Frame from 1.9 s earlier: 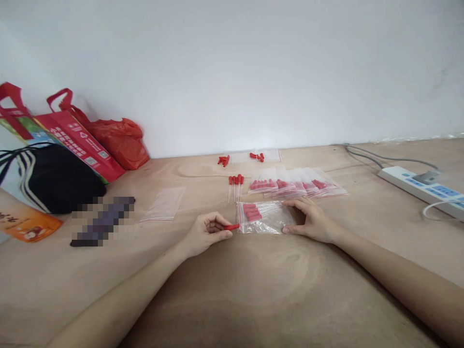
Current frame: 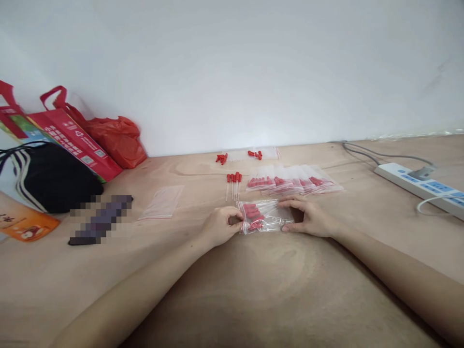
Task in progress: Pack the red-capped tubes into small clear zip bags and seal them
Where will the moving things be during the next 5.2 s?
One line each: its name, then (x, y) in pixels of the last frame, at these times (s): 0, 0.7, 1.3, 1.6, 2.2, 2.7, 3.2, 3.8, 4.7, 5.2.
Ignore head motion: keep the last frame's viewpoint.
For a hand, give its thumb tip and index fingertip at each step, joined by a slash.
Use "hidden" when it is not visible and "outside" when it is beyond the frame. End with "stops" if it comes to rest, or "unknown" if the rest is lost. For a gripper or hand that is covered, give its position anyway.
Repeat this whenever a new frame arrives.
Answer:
clear zip bag: (262, 217) (260, 217) (267, 221) (272, 219) (253, 234) (210, 186) stops
clear zip bag: (162, 203) (162, 203) (162, 203) (162, 203) (162, 203) (162, 203) (170, 211) (268, 226) (265, 219) (263, 221)
left hand: (242, 225)/(245, 225) (243, 228)/(246, 222) (190, 195)/(185, 188) (189, 190)/(186, 183) (249, 234)/(245, 231) (213, 186)/(210, 190) (170, 228)/(164, 214) (258, 221)/(263, 213) (246, 256)/(262, 230) (245, 247)/(256, 242)
right hand: (285, 231)/(277, 207) (278, 221)/(281, 209) (277, 229)/(277, 220) (284, 225)/(289, 222) (277, 226)/(268, 218) (271, 220)/(267, 214) (265, 222)/(266, 219) (275, 238)/(273, 223) (280, 235)/(274, 220) (277, 243)/(266, 207)

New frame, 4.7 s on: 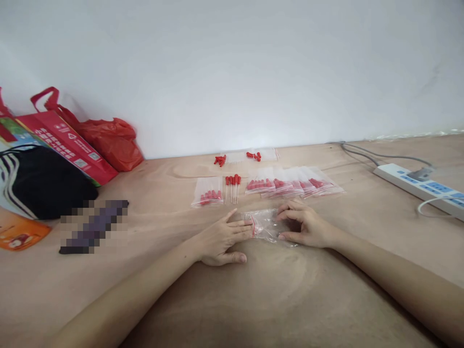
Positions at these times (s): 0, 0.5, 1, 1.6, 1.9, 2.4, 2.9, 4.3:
red-capped tube: (227, 189) (227, 189) (227, 189) (223, 184) (221, 181) (225, 206) (255, 226) (267, 227)
left hand: (247, 262)/(263, 234) (245, 252)/(256, 247) (227, 195)/(225, 198) (241, 178)/(232, 176) (226, 167)/(223, 173) (212, 196)/(205, 195) (244, 227)/(244, 225) (234, 163)/(231, 166)
right hand: (281, 239)/(274, 224) (278, 247)/(267, 210) (283, 242)/(271, 211) (283, 242)/(270, 211) unknown

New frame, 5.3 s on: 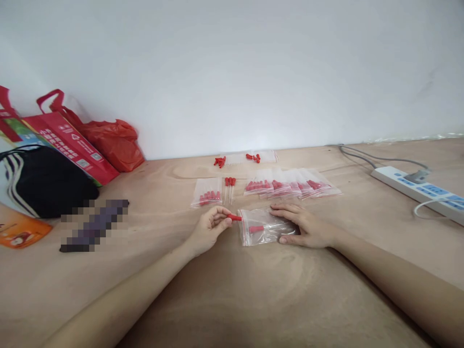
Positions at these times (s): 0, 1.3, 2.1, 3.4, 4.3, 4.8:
red-capped tube: (242, 219) (265, 221) (265, 221) (265, 221) hidden hidden
red-capped tube: (225, 190) (225, 190) hidden (249, 215) (263, 214) (265, 213)
left hand: (234, 220)/(231, 217) (248, 233)/(251, 227) (237, 182)/(236, 181) (241, 214)/(232, 212) (251, 212)/(248, 212) (244, 213)/(249, 207)
right hand: (283, 244)/(270, 213) (291, 240)/(278, 209) stops

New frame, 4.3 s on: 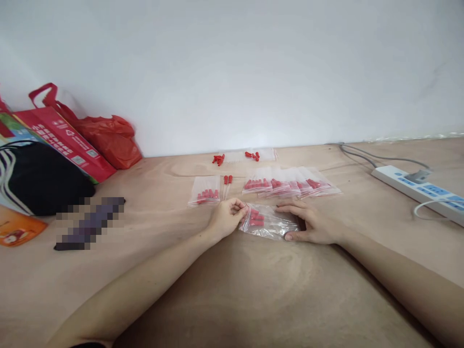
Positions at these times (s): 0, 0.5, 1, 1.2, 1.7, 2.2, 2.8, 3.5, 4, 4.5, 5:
red-capped tube: (225, 189) (225, 189) (225, 195) (225, 198) (225, 205) (232, 207) (252, 218) hidden hidden hidden hidden
red-capped tube: (229, 189) (229, 189) (229, 189) (229, 189) (229, 189) (229, 189) (229, 189) (229, 189) (228, 183) (219, 208) (233, 216)

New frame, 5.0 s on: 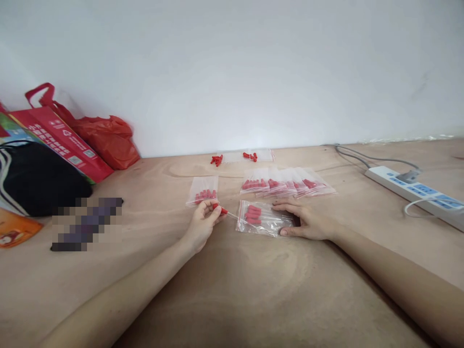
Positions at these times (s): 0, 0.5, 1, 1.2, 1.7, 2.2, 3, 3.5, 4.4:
clear zip bag: (263, 218) (265, 218) (268, 219) (269, 218) (269, 219) (254, 225) (236, 222) (234, 209) (233, 207)
red-capped tube: (231, 214) (243, 227) (265, 232) hidden hidden hidden hidden hidden hidden
left hand: (224, 207)/(218, 205) (229, 230)/(232, 223) (248, 230)/(241, 223) (249, 222)/(242, 218) (247, 224)/(241, 228) (229, 232)/(240, 221) (235, 235)/(227, 239) (226, 231)/(228, 224) (220, 225)/(226, 224)
right hand: (283, 236)/(272, 209) (285, 243)/(271, 209) (286, 244)/(271, 208) (286, 245)/(271, 208) (285, 244)/(271, 209) (279, 226)/(271, 218) (257, 247)/(253, 223) (258, 220)/(252, 218) (255, 219)/(254, 219)

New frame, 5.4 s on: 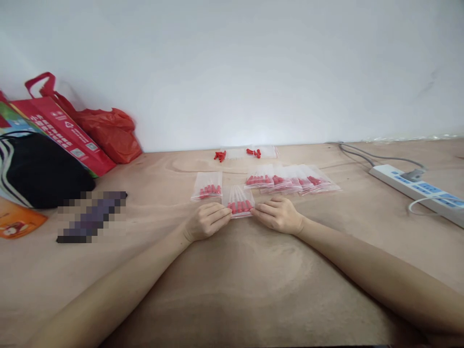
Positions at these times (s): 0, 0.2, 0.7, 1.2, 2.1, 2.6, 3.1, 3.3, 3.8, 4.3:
clear zip bag: (207, 186) (207, 186) (207, 186) (207, 186) (195, 190) (201, 225) (252, 207) (249, 205) stops
clear zip bag: (238, 202) (238, 201) (238, 199) (236, 201) (226, 192) (213, 185) stops
left hand: (228, 218)/(234, 219) (231, 217)/(236, 216) (232, 218)/(237, 217) (230, 217)/(231, 216) (187, 202)/(185, 203) (179, 248)/(190, 244) (250, 223)/(249, 225) (244, 230)/(246, 221) (237, 220)/(243, 219) (238, 219)/(240, 218)
right hand: (256, 214)/(254, 213) (256, 214)/(254, 213) (240, 216)/(242, 218) (256, 209)/(256, 210) (235, 202)/(237, 206) (225, 212)/(226, 204) (268, 231)/(265, 223) (270, 219)/(267, 216) (272, 224)/(270, 219) (273, 215)/(269, 214)

